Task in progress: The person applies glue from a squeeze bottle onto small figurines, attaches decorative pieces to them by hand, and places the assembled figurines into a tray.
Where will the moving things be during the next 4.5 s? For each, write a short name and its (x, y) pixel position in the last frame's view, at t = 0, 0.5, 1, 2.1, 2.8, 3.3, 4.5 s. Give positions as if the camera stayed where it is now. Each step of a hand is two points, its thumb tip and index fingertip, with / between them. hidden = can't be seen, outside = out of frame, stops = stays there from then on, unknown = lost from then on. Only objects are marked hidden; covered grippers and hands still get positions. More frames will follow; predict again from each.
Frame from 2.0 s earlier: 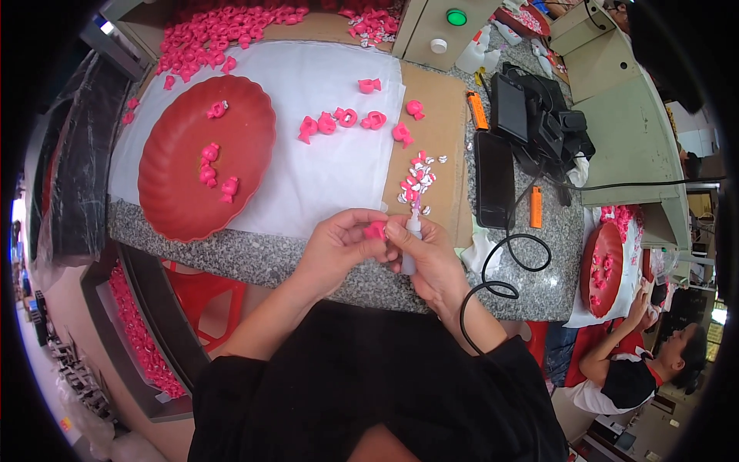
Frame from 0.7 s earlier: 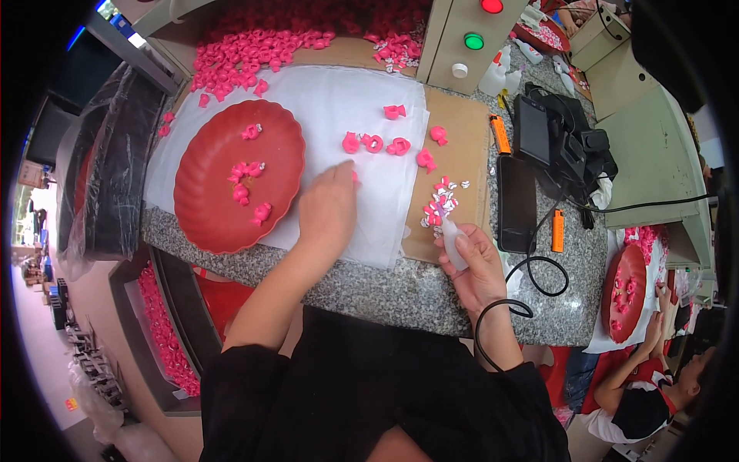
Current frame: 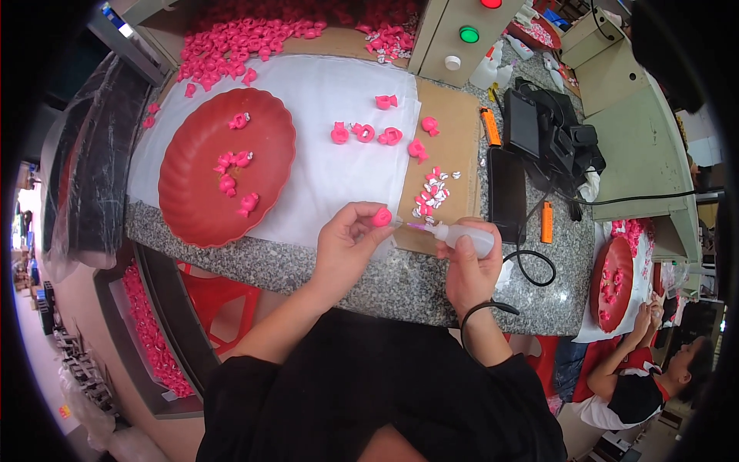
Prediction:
translucent glue squeeze bottle: (465, 239) (446, 252) (440, 256) (454, 244) (452, 239) (453, 238) (478, 238)
pink figurine: (381, 216) (381, 221) (380, 221) (380, 226) (384, 238) (384, 238) (384, 231)
left hand: (390, 236)/(386, 216) (386, 233)/(383, 218) (385, 233)/(382, 218) (379, 234)/(388, 218) (380, 240)/(395, 229) (381, 243)/(396, 231) (390, 250)/(384, 234)
right hand: (463, 238)/(465, 225) (430, 260)/(448, 241) (423, 262)/(443, 243) (440, 250)/(453, 235) (438, 247)/(450, 230) (439, 245)/(452, 228) (480, 240)/(475, 223)

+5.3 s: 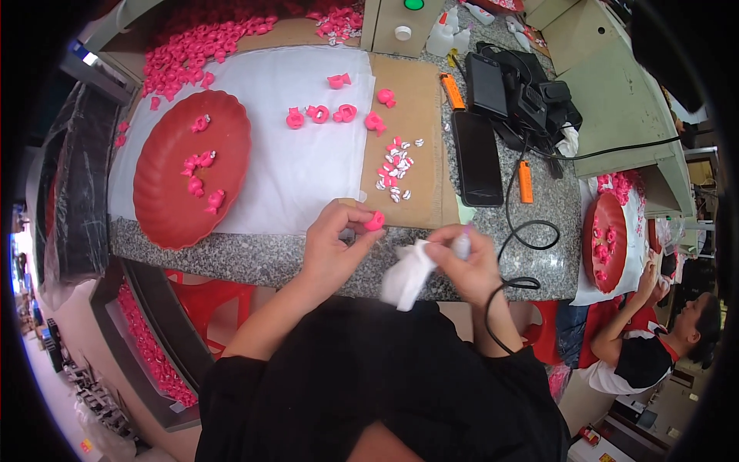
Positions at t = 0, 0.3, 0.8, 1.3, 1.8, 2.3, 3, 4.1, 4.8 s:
translucent glue squeeze bottle: (462, 245) (414, 236) (410, 234) (460, 227) (429, 201) (431, 213) (408, 232) hidden (426, 254)
pink figurine: (374, 221) (372, 223) (372, 225) (359, 217) (365, 219) (363, 218) (361, 220) (362, 224) (354, 213)
white tissue: (408, 275) (367, 270) (366, 266) (408, 252) (471, 221) stops
small white decorative piece: (406, 194) (406, 194) (406, 194) (406, 194) (406, 195) (387, 207) (373, 220) hidden hidden
left hand: (380, 233)/(370, 221) (367, 236)/(366, 225) (367, 239)/(366, 228) (366, 229)/(355, 220) (368, 234)/(358, 221) (362, 224)/(364, 210) (362, 225)/(364, 213) (374, 231)/(372, 216) (346, 216)/(370, 208)
right hand: (432, 250)/(430, 245) (386, 240)/(385, 234) (386, 235)/(386, 234) (429, 227)/(434, 229) (421, 203)/(418, 193) (397, 214)/(399, 210) (382, 226)/(388, 224) unknown

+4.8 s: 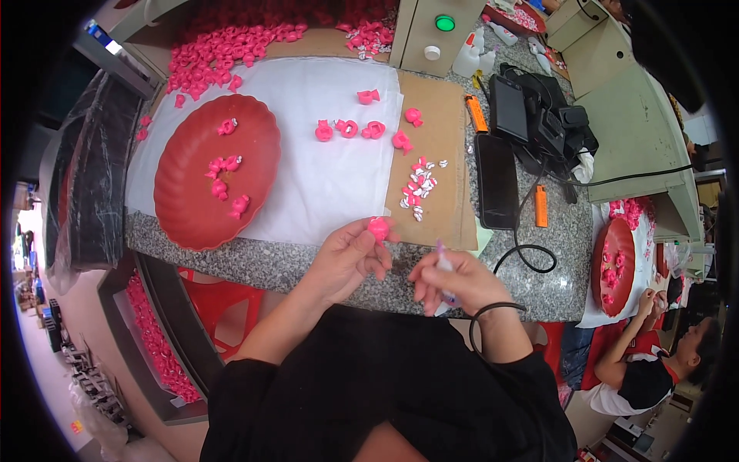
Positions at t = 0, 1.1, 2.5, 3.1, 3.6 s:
translucent glue squeeze bottle: (445, 273) (445, 220) (441, 236) stops
pink figurine: (378, 229) (194, 207) stops
pink figurine: (324, 132) hidden (375, 212) stops
left hand: (370, 232)/(392, 224) (327, 144)/(324, 130) (384, 222)/(378, 206) stops
right hand: (439, 257)/(430, 265) (451, 206)/(437, 197) (424, 241)/(443, 225) (418, 248)/(438, 228) (421, 246)/(440, 228)

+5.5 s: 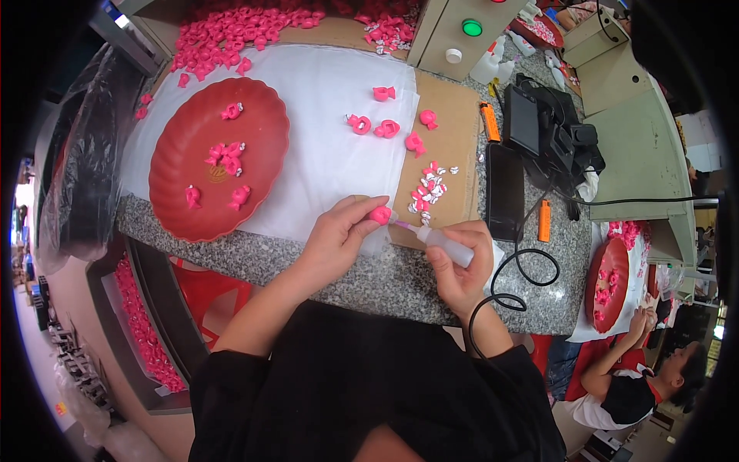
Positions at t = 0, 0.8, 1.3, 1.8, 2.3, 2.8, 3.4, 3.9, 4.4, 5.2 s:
translucent glue squeeze bottle: (448, 246) (455, 233) (455, 233) (455, 235) (454, 237) (446, 248) (446, 247) (466, 209) (481, 211) (459, 212)
pink figurine: (380, 215) (382, 236) (381, 238) (382, 236) (379, 221) (379, 219) (378, 219) (373, 221) (378, 224) (389, 225)
left hand: (377, 224)/(389, 201) (377, 235)/(398, 223) (376, 236)/(398, 226) (377, 235)/(398, 225) (380, 237)/(374, 225) (382, 233)/(374, 226) (379, 237)/(372, 227) (381, 235)/(368, 224) (386, 241)/(376, 230) (391, 236)/(396, 216)
right hand: (430, 249)/(451, 234) (441, 241)/(452, 225) (441, 241)/(452, 226) (441, 242)/(452, 227) (444, 240)/(454, 227) (427, 252)/(447, 236) (427, 252)/(448, 236) (466, 216)/(465, 197) (480, 205)/(476, 197) (432, 213)/(432, 211)

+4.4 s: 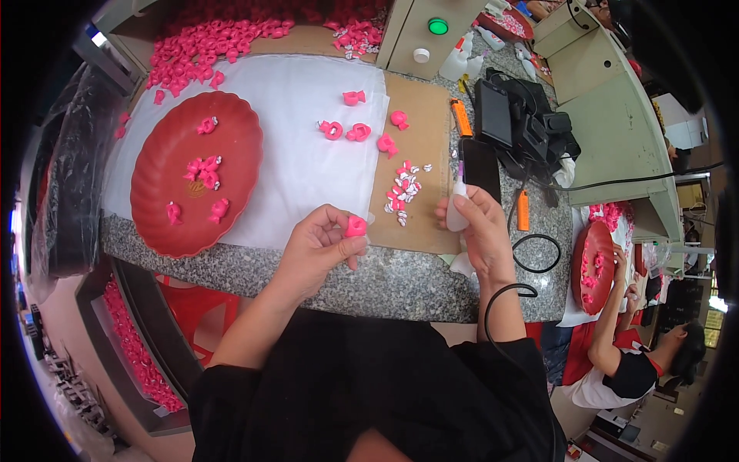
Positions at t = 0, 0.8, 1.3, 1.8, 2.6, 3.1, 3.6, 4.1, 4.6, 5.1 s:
translucent glue squeeze bottle: (457, 206) (436, 209) (418, 236) (414, 237) (403, 245) (410, 245) (419, 237) (427, 234) (420, 238) (411, 229)
pink figurine: (356, 226) (367, 227) (369, 233) (367, 235) (366, 241) (357, 233) (223, 187) (230, 137) stops
pink figurine: (333, 131) (333, 131) (333, 131) (333, 131) (333, 131) (333, 131) (333, 131) (336, 136) (330, 147) (378, 217)
small white decorative piece: hidden (400, 212) (382, 233) (378, 234) hidden hidden hidden hidden hidden hidden
left hand: (364, 242)/(354, 232) (369, 238)/(373, 218) (372, 239)/(375, 223) (371, 240)/(375, 226) (372, 250)/(376, 236) (354, 239)/(369, 227) (225, 189)/(214, 162) (326, 153)/(337, 127) (335, 161)/(332, 141) (373, 217)/(385, 212)
right hand: (456, 200)/(452, 193) (409, 211)/(409, 210) (388, 236)/(389, 235) (384, 236)/(385, 240) (383, 242)/(379, 246) (398, 228)/(386, 237) (422, 223)/(402, 224) (430, 221)/(414, 220) (422, 224)/(409, 224) (405, 215)/(400, 211)

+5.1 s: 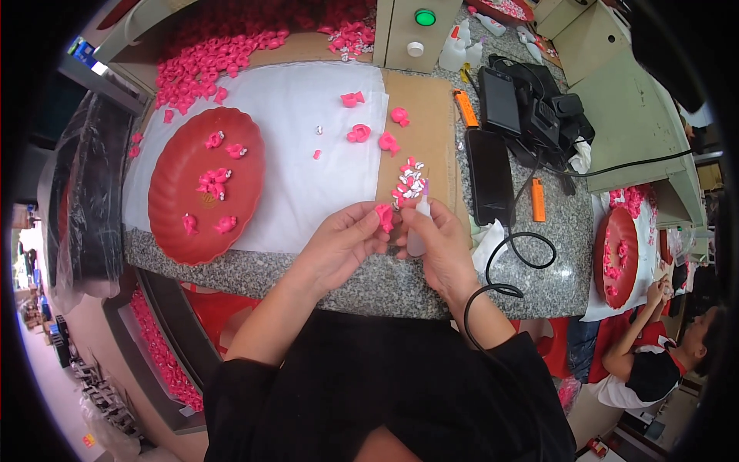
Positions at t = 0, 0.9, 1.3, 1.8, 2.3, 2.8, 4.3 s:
translucent glue squeeze bottle: (418, 226) (435, 235) (429, 240) (426, 243) (429, 241) (433, 237) (430, 226)
pink figurine: (385, 216) (360, 220) (361, 220) (361, 221) (361, 221) (359, 220) (361, 232)
left hand: (379, 217)/(391, 211) (374, 230)/(362, 217) (373, 231)/(362, 219) (373, 230)/(363, 219) (373, 231)/(363, 220) (371, 233)/(363, 214) (364, 237)/(375, 223)
right hand: (410, 213)/(407, 210) (426, 237)/(436, 221) (415, 246)/(430, 229) (413, 247)/(428, 231) (414, 246)/(428, 230) (419, 242)/(432, 227) (420, 230)/(428, 219)

